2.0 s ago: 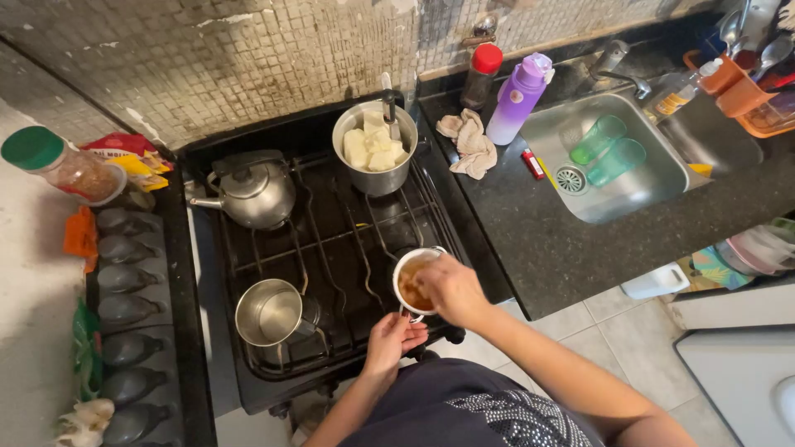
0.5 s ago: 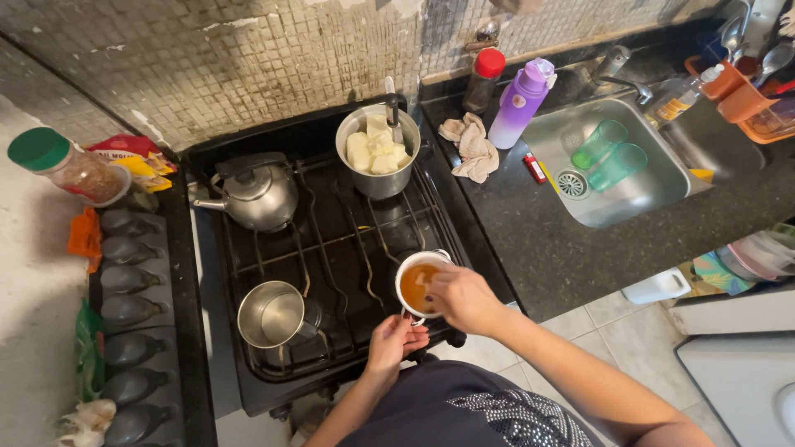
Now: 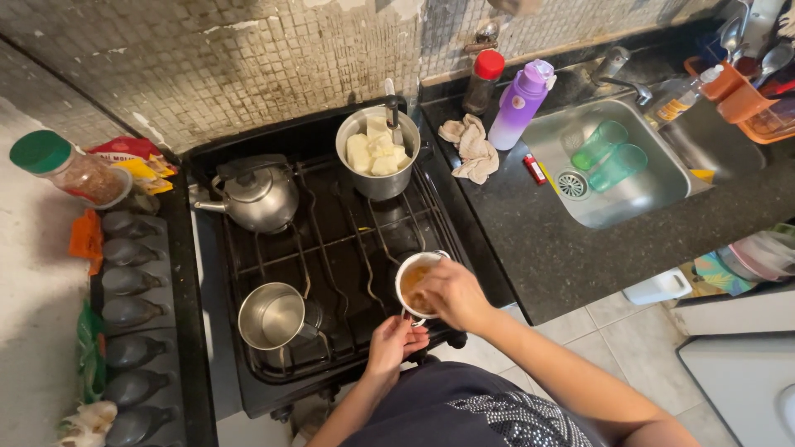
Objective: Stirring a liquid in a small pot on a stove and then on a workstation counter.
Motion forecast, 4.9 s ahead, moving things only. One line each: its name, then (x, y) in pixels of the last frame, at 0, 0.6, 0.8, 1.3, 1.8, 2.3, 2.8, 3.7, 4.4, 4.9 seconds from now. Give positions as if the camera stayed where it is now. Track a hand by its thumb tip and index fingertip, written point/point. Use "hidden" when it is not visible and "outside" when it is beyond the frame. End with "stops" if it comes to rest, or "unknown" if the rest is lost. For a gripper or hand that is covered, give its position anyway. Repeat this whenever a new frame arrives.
small stirring spoon: hidden (439, 279) (440, 287) (440, 271) (440, 279) (424, 295) (435, 280) (438, 290) (433, 284) (439, 270)
right hand: (426, 296)/(419, 290) (453, 282)/(446, 273) (455, 287)/(450, 282) (456, 275)/(447, 268) (453, 283)/(445, 276) (439, 299)/(433, 294) (446, 281)/(442, 276) (446, 295)/(443, 290) (445, 286)/(441, 279) (453, 270)/(446, 266)

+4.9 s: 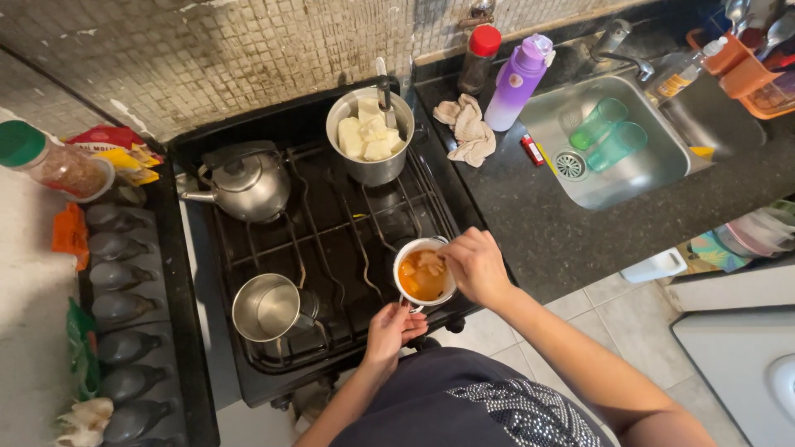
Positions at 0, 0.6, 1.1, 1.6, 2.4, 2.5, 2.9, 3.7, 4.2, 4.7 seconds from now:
small stirring spoon: (435, 258) (436, 261) (430, 256) (439, 281) (444, 269) (445, 261) (439, 278) (444, 262) (438, 287) (438, 282)
right hand: (450, 258)/(443, 254) (452, 264)/(446, 259) (452, 261)/(441, 255) (451, 275)/(448, 271) (457, 272)/(455, 265) (459, 269)/(457, 263) (453, 281)/(454, 280) (452, 269)/(452, 262) (452, 289)/(452, 286) (454, 290)/(451, 284)

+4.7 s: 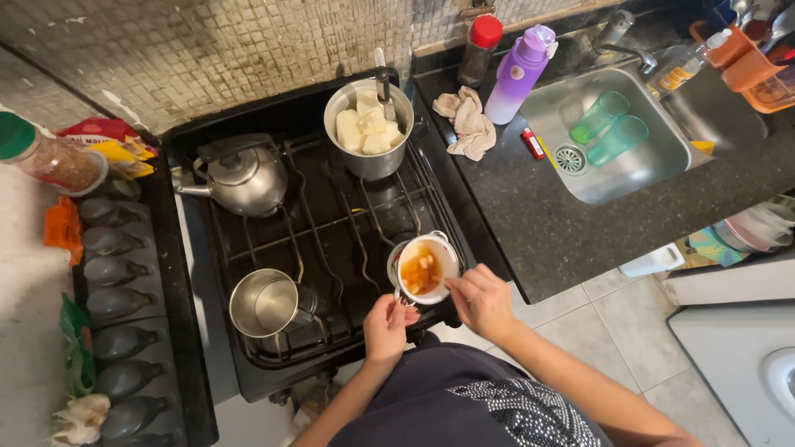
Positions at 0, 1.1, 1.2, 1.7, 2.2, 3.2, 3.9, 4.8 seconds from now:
small stirring spoon: (437, 278) (437, 259) (435, 273) (436, 278) (433, 258) (431, 262) (425, 269) (430, 269)
right hand: (453, 286)/(450, 281) (452, 273)/(450, 264) (449, 282)/(447, 274) (449, 283)/(447, 278) (447, 269)/(446, 262) (449, 270)/(446, 264) (445, 271)/(444, 268) (446, 277)/(442, 271)

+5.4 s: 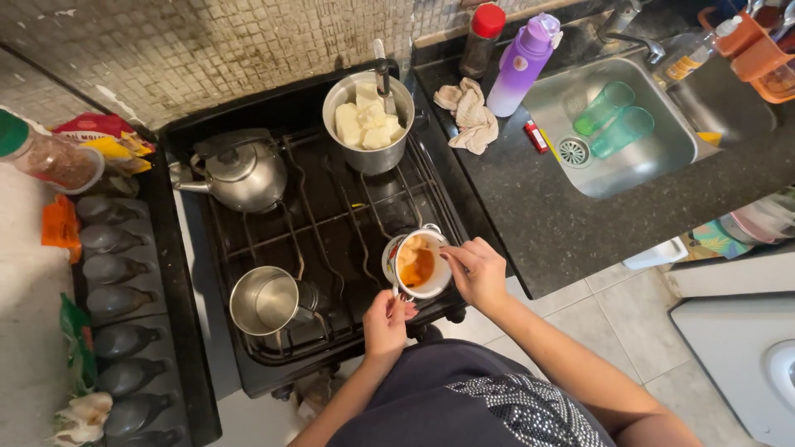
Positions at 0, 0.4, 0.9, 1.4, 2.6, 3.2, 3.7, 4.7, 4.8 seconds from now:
small stirring spoon: (431, 250) (421, 286) (431, 252) (434, 262) (429, 266) (434, 249) (430, 272) (423, 262) (423, 274)
right hand: (446, 255)/(444, 250) (436, 290)/(435, 286) (447, 254)/(448, 250) (444, 263)/(442, 258) (439, 265)/(442, 264) (446, 261)/(447, 254) (446, 275)/(442, 271) (433, 268)/(432, 262) (437, 278)/(435, 273)

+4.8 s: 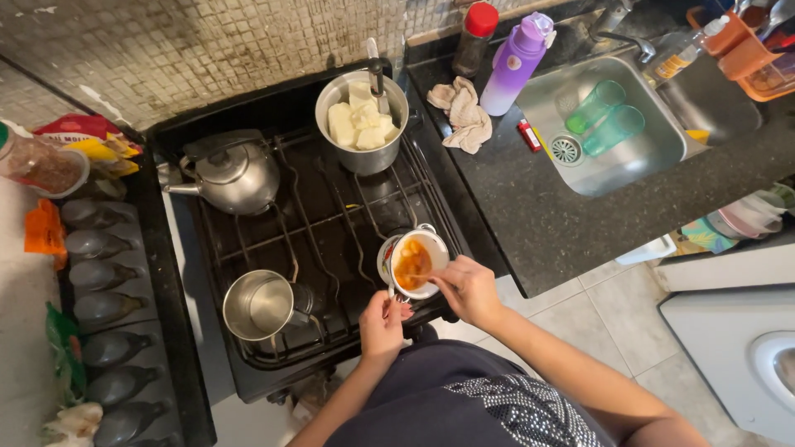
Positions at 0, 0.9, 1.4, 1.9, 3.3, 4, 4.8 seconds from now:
small white enamel pot: (415, 264) (415, 265) (416, 264) (414, 265) (401, 253) (402, 254) (416, 263)
small stirring spoon: (420, 276) (419, 276) (429, 256) (427, 254) (427, 258) (428, 259) (426, 273)
left hand: (397, 299)/(400, 300) (398, 300)/(401, 302) (398, 301)/(401, 301) (399, 300)/(401, 299) (382, 284)/(391, 294) (385, 285)/(394, 292) (400, 296)/(403, 297)
right hand: (434, 280)/(432, 275) (433, 280)/(432, 275) (444, 260)/(443, 258) (441, 262)/(438, 258) (448, 264)/(447, 257) (444, 265)/(445, 258) (444, 280)/(440, 274)

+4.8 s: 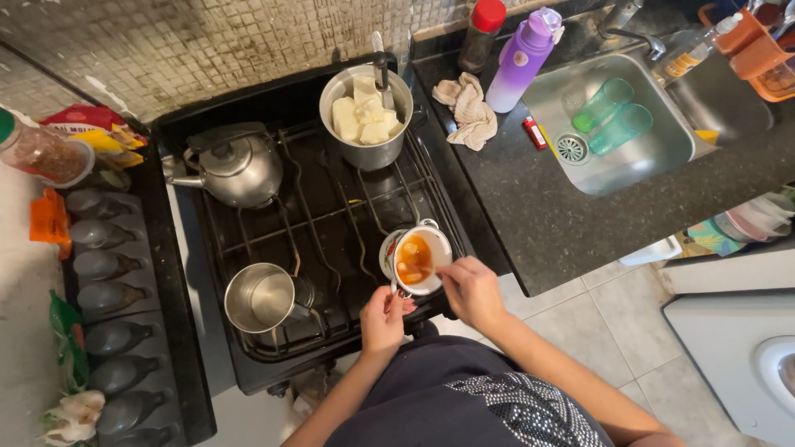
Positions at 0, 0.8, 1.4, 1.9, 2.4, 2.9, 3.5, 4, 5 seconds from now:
small stirring spoon: (427, 269) (434, 246) (424, 283) (433, 245) (422, 280) (432, 252) (428, 264) (434, 262) (443, 248)
right hand: (445, 277)/(441, 270) (450, 252)/(445, 245) (437, 287)/(435, 283) (450, 255)/(446, 250) (439, 286)/(437, 281) (446, 262)/(442, 255) (445, 267)/(439, 262) (449, 271)/(446, 266) (467, 251)/(458, 246)

